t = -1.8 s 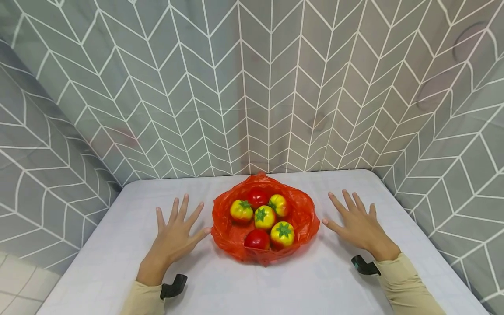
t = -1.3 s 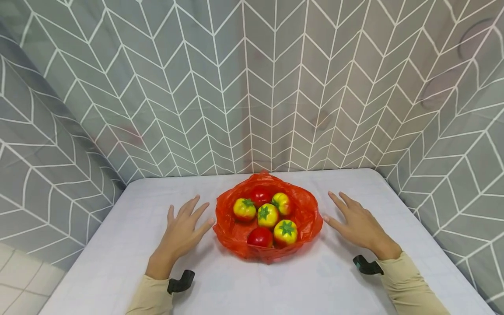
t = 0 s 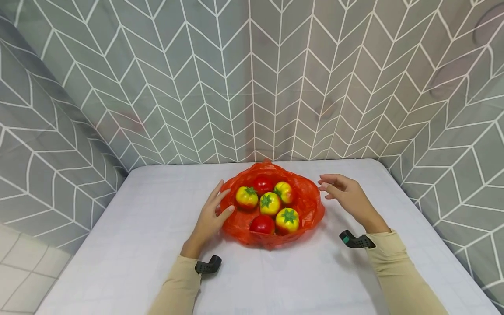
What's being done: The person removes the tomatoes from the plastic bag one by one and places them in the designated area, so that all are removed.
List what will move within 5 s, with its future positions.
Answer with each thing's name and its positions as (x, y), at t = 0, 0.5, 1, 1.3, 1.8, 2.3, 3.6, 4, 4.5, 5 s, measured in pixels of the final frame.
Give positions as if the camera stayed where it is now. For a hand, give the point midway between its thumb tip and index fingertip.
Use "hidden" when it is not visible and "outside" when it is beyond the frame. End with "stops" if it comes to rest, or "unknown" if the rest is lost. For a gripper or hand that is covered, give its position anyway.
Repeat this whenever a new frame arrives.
left hand: (230, 199) (232, 202) (236, 205) stops
right hand: (321, 182) (306, 188) (296, 202) (295, 208) (294, 212) (291, 217) (288, 220) (289, 220) (290, 217) (292, 214)

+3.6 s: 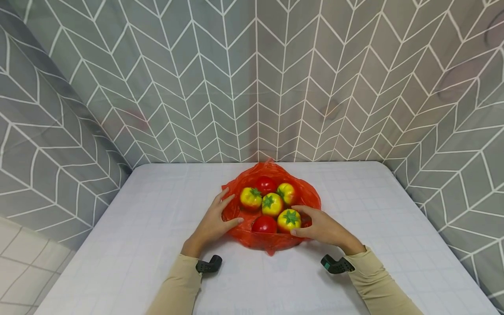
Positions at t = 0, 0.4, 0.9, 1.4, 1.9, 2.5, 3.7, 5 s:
yellow-red tomato with green stem: (289, 221) (290, 220) (291, 218) (293, 215) (296, 209) (299, 204) (311, 190) (328, 179)
right hand: (290, 221) (291, 221) (292, 218) (294, 215) (297, 209) (300, 203) (313, 188) (330, 176)

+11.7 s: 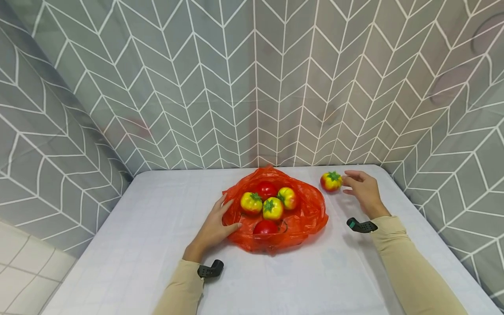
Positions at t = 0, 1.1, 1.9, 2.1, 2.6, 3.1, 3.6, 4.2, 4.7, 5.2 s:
right hand: (345, 174) (322, 172) (299, 181) (296, 185) (293, 185) (291, 187) (287, 191) (286, 194) (285, 197) (285, 198)

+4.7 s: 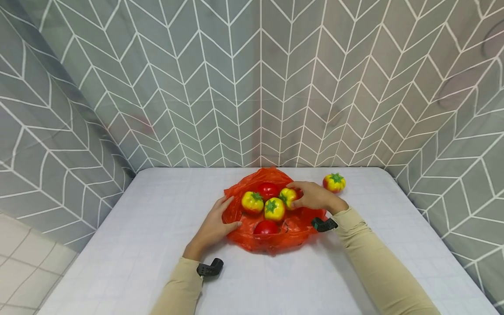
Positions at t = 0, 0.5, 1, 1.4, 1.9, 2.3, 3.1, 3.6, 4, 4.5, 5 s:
yellow-red tomato with green stem: (289, 199) (290, 198) (293, 196) (294, 194) (295, 193) (298, 190) (303, 185) (307, 183) (313, 180) (320, 178) (328, 177)
right hand: (287, 198) (287, 199) (292, 194) (294, 193) (295, 192) (299, 189) (305, 182) (309, 181) (316, 177) (323, 175) (332, 172)

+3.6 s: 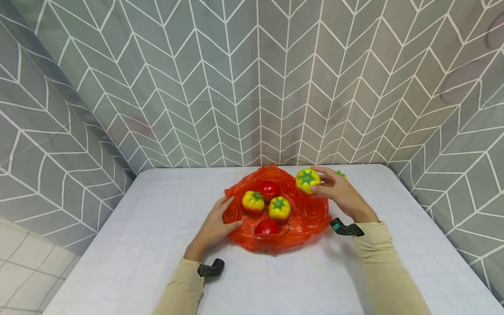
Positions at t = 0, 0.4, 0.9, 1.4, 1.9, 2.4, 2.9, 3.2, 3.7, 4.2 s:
yellow-red tomato with green stem: (308, 181) (313, 179) (320, 176) (329, 175) (339, 176) (349, 177) (353, 179) (354, 181) (357, 182) (361, 180)
right hand: (310, 179) (316, 176) (324, 173) (333, 170) (343, 171) (355, 170) (358, 172) (360, 175) (363, 174) (367, 174)

